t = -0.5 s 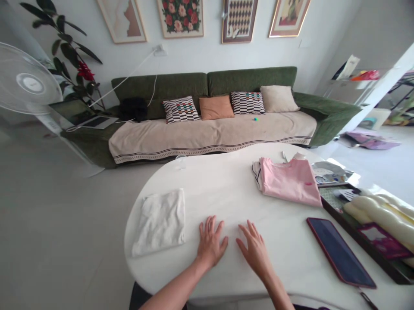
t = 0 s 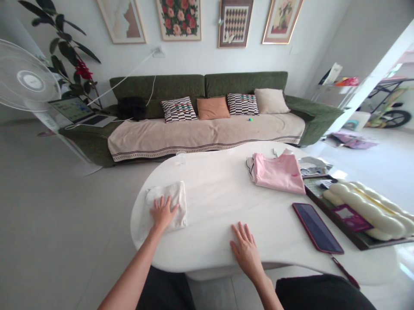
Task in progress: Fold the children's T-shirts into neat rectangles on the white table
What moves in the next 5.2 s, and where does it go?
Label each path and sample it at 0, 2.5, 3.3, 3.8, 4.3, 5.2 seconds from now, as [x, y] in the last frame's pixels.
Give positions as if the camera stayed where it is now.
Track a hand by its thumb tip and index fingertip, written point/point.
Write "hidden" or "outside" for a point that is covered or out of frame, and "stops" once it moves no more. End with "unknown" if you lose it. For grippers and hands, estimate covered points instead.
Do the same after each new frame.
white T-shirt with blue lettering: [166, 207] [214, 177] [216, 222] stops
right hand: [236, 242]/[234, 227] [310, 227]/[292, 212] [227, 235]/[228, 220] stops

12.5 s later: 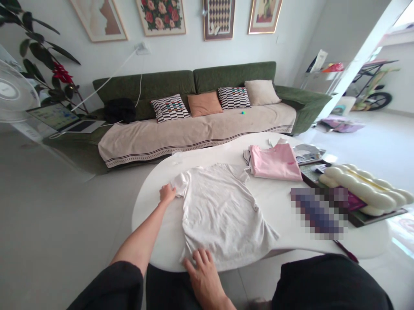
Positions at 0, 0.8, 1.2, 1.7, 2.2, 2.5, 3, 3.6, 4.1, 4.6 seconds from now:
white T-shirt with blue lettering: [221, 213] [222, 214] [222, 214] [226, 213] [234, 213] stops
left hand: [176, 188]/[175, 186] [171, 181]/[171, 182] [174, 188]/[172, 188] [182, 168]/[182, 169] [209, 164]/[208, 164] [202, 169]/[205, 168] [191, 173]/[194, 170] [199, 167]/[196, 170] [197, 170]/[195, 168] [216, 195]/[213, 183]
right hand: [189, 272]/[183, 261] [201, 270]/[187, 257] [198, 271]/[192, 267] [216, 257]/[212, 254] [228, 250]/[225, 250] [229, 251]/[226, 246] [227, 256]/[232, 241] [229, 256]/[228, 250] [228, 261]/[229, 247] [236, 255]/[237, 238]

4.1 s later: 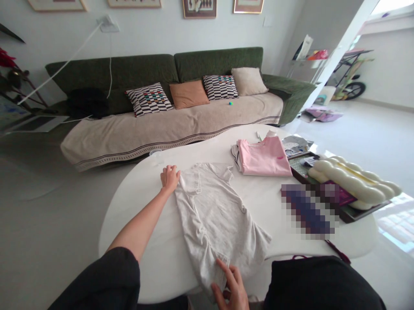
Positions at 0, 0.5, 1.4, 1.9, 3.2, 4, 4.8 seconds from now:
white T-shirt with blue lettering: [219, 220] [219, 222] [220, 218] [218, 219] [211, 227] [208, 222] [207, 218]
left hand: [179, 172]/[177, 169] [201, 200]/[197, 187] unknown
right hand: [215, 283]/[217, 263] [224, 277]/[225, 254] [227, 169]/[228, 171] [221, 165]/[223, 163] [256, 256]/[244, 249] [244, 261]/[228, 238] [254, 267]/[236, 244]

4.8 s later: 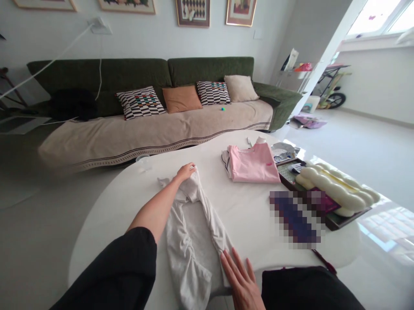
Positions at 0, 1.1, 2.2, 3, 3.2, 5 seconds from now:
white T-shirt with blue lettering: [194, 229] [196, 234] [192, 241] [193, 253] [194, 248] [189, 237]
left hand: [196, 169]/[197, 167] [202, 190]/[199, 179] outside/[200, 301] [168, 225]/[170, 225] [167, 221]/[169, 217] [163, 222]/[162, 213]
right hand: [242, 283]/[223, 258] [230, 289]/[219, 259] [247, 291]/[217, 268] [206, 214]/[206, 212] [214, 212]/[212, 206] [212, 207]/[210, 200]

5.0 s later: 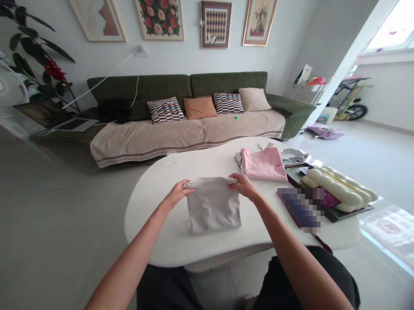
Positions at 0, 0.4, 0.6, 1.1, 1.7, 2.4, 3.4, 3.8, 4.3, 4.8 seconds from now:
white T-shirt with blue lettering: [213, 205] [216, 216] [215, 220] [220, 225] [213, 205] [215, 214] [236, 236] [249, 217] [262, 155] [258, 162]
left hand: [196, 192]/[195, 187] [196, 243]/[204, 236] [205, 214]/[208, 206] [212, 214]/[210, 205] [231, 239]/[236, 230] [200, 229]/[200, 218] [231, 242]/[236, 235] [242, 217]/[245, 209] [255, 162]/[247, 157] [252, 168]/[246, 168]
right hand: [230, 187]/[228, 183] [249, 236]/[239, 233] [233, 220]/[228, 213] [231, 213]/[221, 203] [212, 215]/[209, 205] [232, 233]/[232, 219] [269, 250]/[255, 243] [273, 218]/[268, 217] [280, 164]/[280, 162] [274, 169]/[281, 170]

